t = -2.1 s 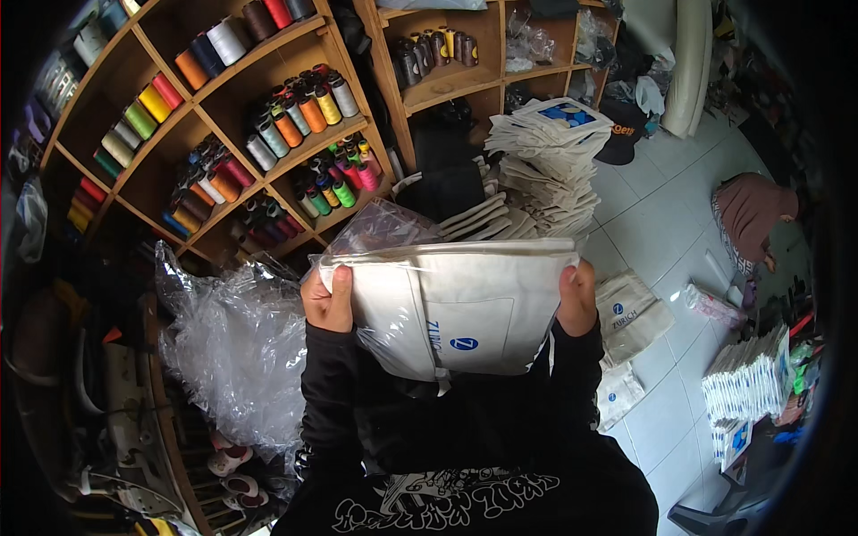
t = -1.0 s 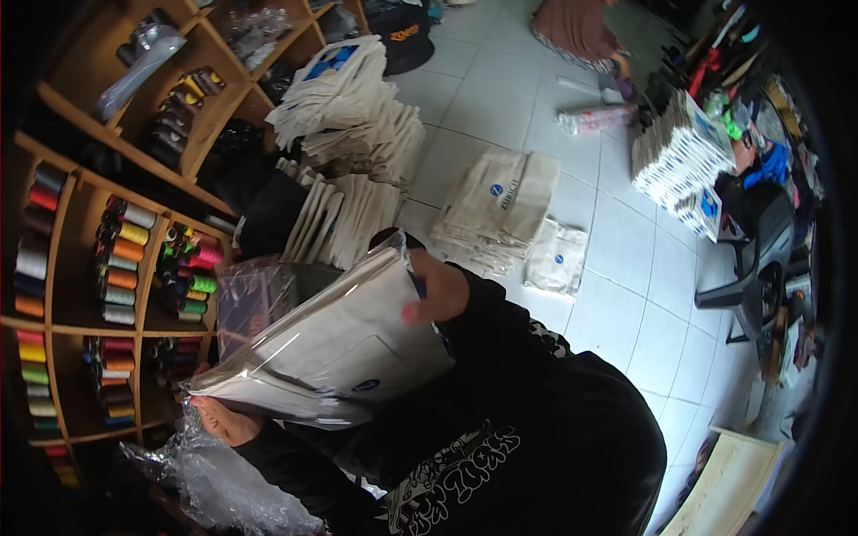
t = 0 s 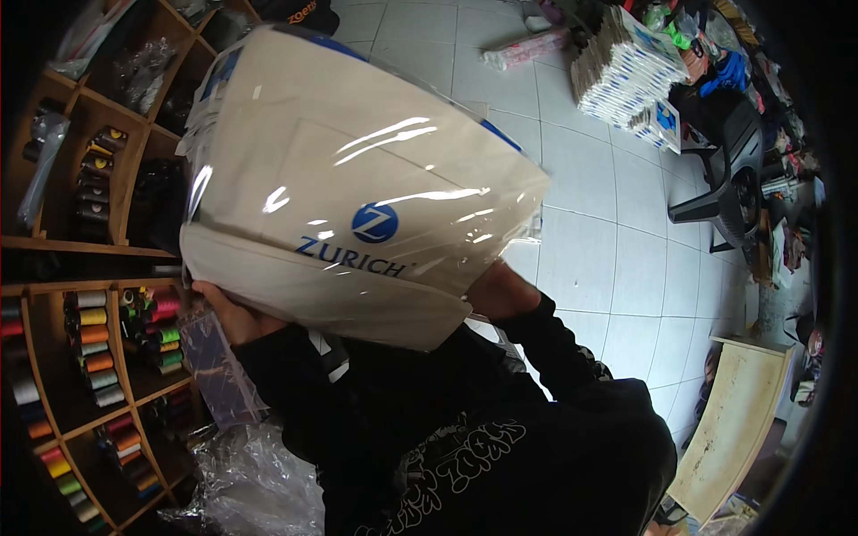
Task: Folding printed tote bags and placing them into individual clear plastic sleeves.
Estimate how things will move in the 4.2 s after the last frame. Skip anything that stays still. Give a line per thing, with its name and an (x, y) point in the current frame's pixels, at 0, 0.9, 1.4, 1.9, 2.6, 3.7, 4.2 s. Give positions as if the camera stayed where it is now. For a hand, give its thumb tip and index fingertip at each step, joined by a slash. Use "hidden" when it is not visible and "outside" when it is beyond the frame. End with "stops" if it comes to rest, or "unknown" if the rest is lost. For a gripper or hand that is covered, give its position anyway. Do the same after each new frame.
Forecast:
cream Zurich tote bag packed in clear plastic: (355, 194) (581, 238) (532, 190) (520, 200) stops
left hand: (194, 284)/(224, 248) (329, 262)/(327, 254) (281, 304)/(289, 299) (293, 318)/(304, 314) (328, 369)/(332, 367) (249, 335)/(223, 347) (274, 342)/(232, 354)
right hand: (543, 263)/(455, 231) (590, 236)/(592, 233) (547, 190)/(552, 187) (557, 204)/(557, 211) (447, 323)/(450, 321) (381, 231)/(384, 227) (239, 116)/(246, 105)

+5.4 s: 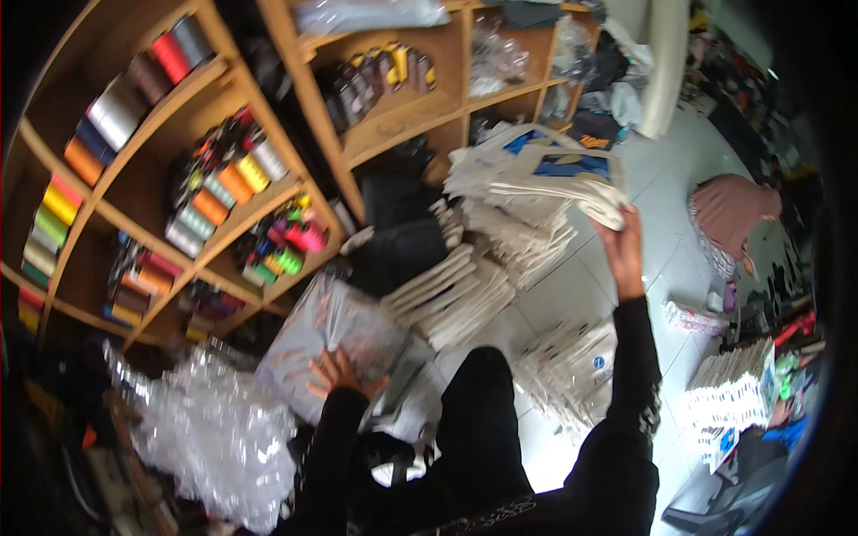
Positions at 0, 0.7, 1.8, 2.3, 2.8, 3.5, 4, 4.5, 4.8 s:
cream tote bag with blue circle print: (563, 174) (494, 444) (481, 438) (482, 445) stops
clear plastic sleeve: (328, 346) (320, 348) (326, 343) (315, 355) (330, 354) (324, 360) (325, 367) (329, 368) (321, 362)
left hand: (384, 384)/(336, 349) (361, 363)/(344, 346) (337, 361)/(331, 351) (343, 374)/(341, 367) (352, 387)/(347, 379) (332, 379)/(330, 376) (275, 364)/(275, 363) (306, 381)/(312, 371) (307, 392)/(314, 381)
right hand: (616, 208)/(615, 199) (544, 490)/(541, 468) (537, 465)/(547, 437) (388, 426)/(391, 408) (347, 375)/(351, 372) (356, 384)/(347, 378) (375, 373)/(370, 367) (333, 398)/(328, 385) (326, 395)/(320, 379)

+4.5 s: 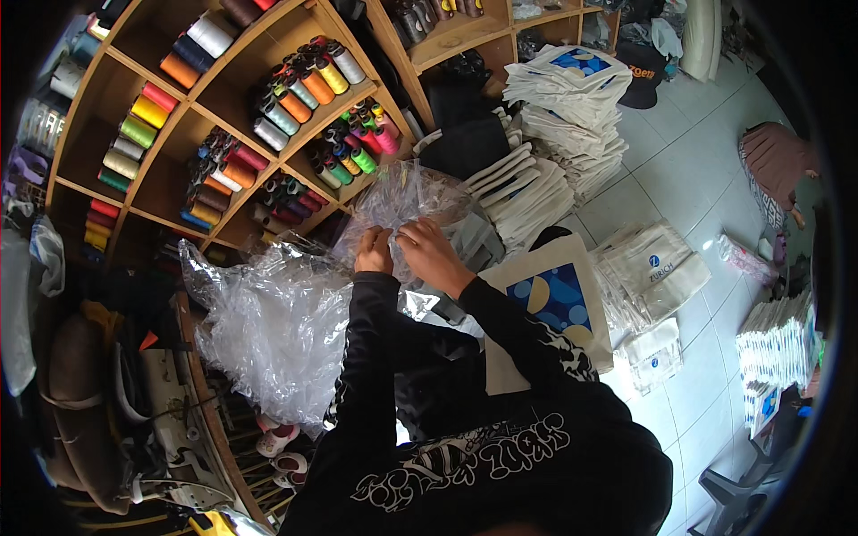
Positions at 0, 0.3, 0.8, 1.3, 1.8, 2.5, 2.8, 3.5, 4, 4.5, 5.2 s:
cream tote bag with blue circle print: (547, 306) (547, 306) (547, 306) (547, 306) (547, 306) (545, 313) (551, 316) (554, 343) (558, 342) (559, 335) (526, 300)
clear plastic sleeve: (406, 217) (399, 216) (398, 221) (399, 220) (396, 221) (414, 227) (419, 231) (417, 227) (412, 226) stops
left hand: (383, 242)/(389, 231) (383, 247)/(391, 234) (414, 286)/(429, 270) (411, 292)/(421, 278) (407, 297)/(414, 280) (393, 270)/(402, 254) (405, 263)/(415, 252) (407, 267)/(417, 251) (402, 268)/(410, 253) (413, 265)/(421, 243) (409, 265)/(418, 231)
right hand: (408, 249)/(404, 235) (400, 258)/(395, 244) (380, 242)/(376, 208) (353, 243)/(360, 203) (358, 249)/(350, 206) (579, 320)/(604, 295) (591, 327)/(586, 323) (599, 393)/(593, 383) (587, 358)/(603, 335) (574, 384)/(584, 346) (573, 314)/(559, 289)

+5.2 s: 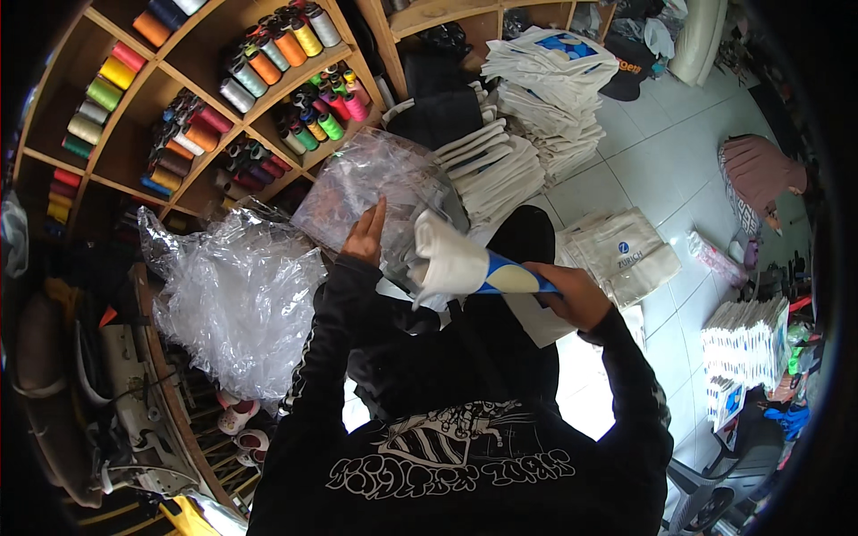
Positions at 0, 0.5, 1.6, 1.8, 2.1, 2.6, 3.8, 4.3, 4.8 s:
cream tote bag with blue circle print: (493, 275) (478, 236) (460, 233) (446, 242) (431, 232) (424, 225) (544, 287) (545, 299) (529, 302)
clear plastic sleeve: (375, 194) (371, 196) (365, 189) (361, 192) (364, 178) (379, 153) (515, 213) (513, 219) (521, 218)
left hand: (373, 233)/(384, 197) (372, 253)/(389, 213) (383, 251)/(405, 218) (394, 248)/(414, 217) (400, 257)/(423, 229) (379, 251)/(383, 231) (514, 295)/(520, 288) (508, 291)/(510, 285) (497, 290)/(504, 280)
right hand: (543, 292)/(530, 266) (509, 243)/(503, 222) (479, 238)/(479, 219) (467, 247)/(469, 226) (447, 242)/(453, 223) (445, 231)/(451, 224) (554, 309)/(572, 300) (580, 306)/(573, 303) (563, 309)/(551, 318)

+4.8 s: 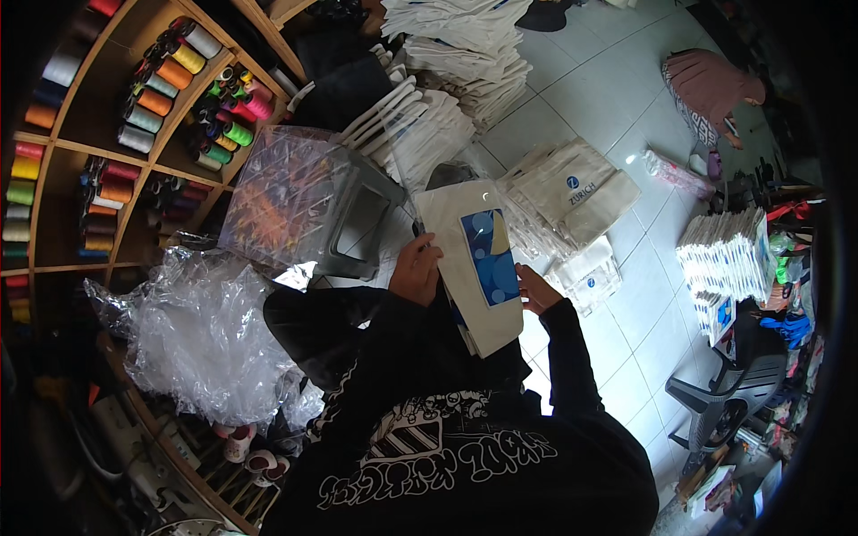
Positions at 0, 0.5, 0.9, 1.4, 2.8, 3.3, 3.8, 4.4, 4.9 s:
cream tote bag with blue circle print: (479, 263) (477, 254) (482, 248) (489, 238) (480, 242) stops
clear plastic sleeve: (442, 181) (451, 181) (448, 182) (451, 174) (461, 175) (460, 181) (462, 187) (463, 207) (469, 243)
left hand: (433, 265)/(438, 253) (425, 262)/(405, 238) (422, 263)/(413, 253) (436, 250)/(423, 246) (402, 235)/(401, 236) (400, 246)/(399, 249) (407, 248)/(402, 250) (399, 267)/(399, 268) (396, 305)/(400, 308)

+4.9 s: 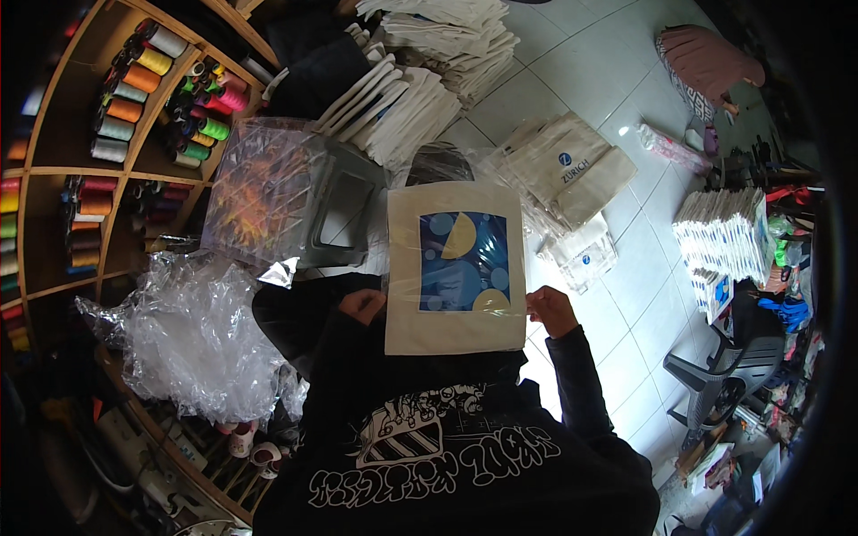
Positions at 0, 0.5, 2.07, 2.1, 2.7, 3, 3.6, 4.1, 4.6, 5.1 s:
cream tote bag with blue circle print: (457, 265) (446, 274) (412, 317) (415, 317) (395, 403) (425, 279) (449, 198) (449, 222) (450, 221) (455, 226)
clear plastic sleeve: (456, 228) (458, 267) (454, 293) (456, 292) (445, 327) (440, 257) (448, 205) (448, 231) (448, 231) (453, 236)
left hand: (383, 297)/(387, 299) (382, 339)/(384, 343) (304, 294)/(301, 262) (305, 294)/(304, 267) (239, 348)/(248, 334) (239, 251)/(245, 239) (342, 247)/(338, 244) (353, 277)/(361, 272) (381, 281)/(363, 261) (468, 318)/(470, 295)
right hand: (530, 296)/(529, 303) (531, 342)/(533, 348) (606, 289)/(614, 278) (606, 287)/(614, 277) (671, 294)/(662, 293) (660, 228)/(653, 226) (558, 242)/(559, 239) (521, 289)/(520, 286) (523, 315)/(522, 288) (521, 333)/(522, 303)

